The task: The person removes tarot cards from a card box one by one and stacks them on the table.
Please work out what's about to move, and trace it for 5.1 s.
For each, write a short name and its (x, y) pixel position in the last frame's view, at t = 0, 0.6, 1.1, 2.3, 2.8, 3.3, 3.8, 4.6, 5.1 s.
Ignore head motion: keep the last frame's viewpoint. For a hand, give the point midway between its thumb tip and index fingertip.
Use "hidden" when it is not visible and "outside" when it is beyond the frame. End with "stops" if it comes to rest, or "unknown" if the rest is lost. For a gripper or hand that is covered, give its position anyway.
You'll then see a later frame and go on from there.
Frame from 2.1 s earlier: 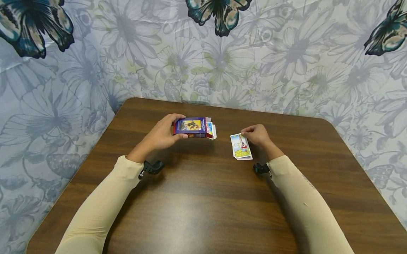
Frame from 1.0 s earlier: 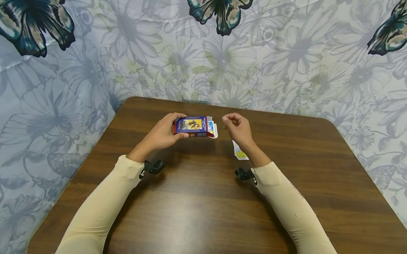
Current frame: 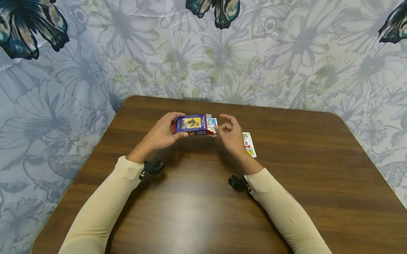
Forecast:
blue tarot card with dark figure: (211, 125) (211, 125) (214, 125) (233, 130) (240, 143) (242, 146) (241, 153) stops
right hand: (218, 121) (220, 122) (225, 121) (246, 119) (245, 129) (245, 133) (222, 122) (209, 126) (223, 122)

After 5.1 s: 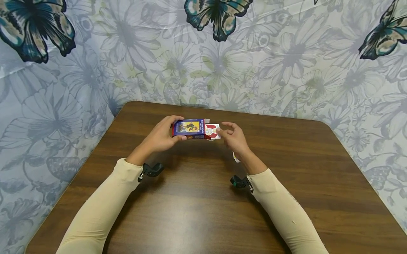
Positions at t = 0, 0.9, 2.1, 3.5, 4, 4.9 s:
tarot card with red, green and pale blue art: (212, 131) (220, 128) (241, 149) stops
tarot card with yellow sun and purple wings: hidden hidden hidden (210, 132) (209, 134) (224, 134)
right hand: (220, 126) (233, 126) (241, 137) (212, 132) (214, 132) (235, 126)

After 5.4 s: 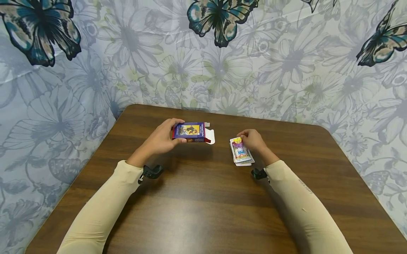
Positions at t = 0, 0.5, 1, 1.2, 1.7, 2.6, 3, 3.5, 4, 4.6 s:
tarot card with red-robed figure: hidden hidden hidden hidden hidden (209, 131) (210, 131) (214, 129) (225, 132) (240, 148)
right hand: (241, 136) (239, 140) (219, 128) (207, 132) (205, 135) (212, 134) (216, 133) (225, 129) (238, 128) (242, 138)

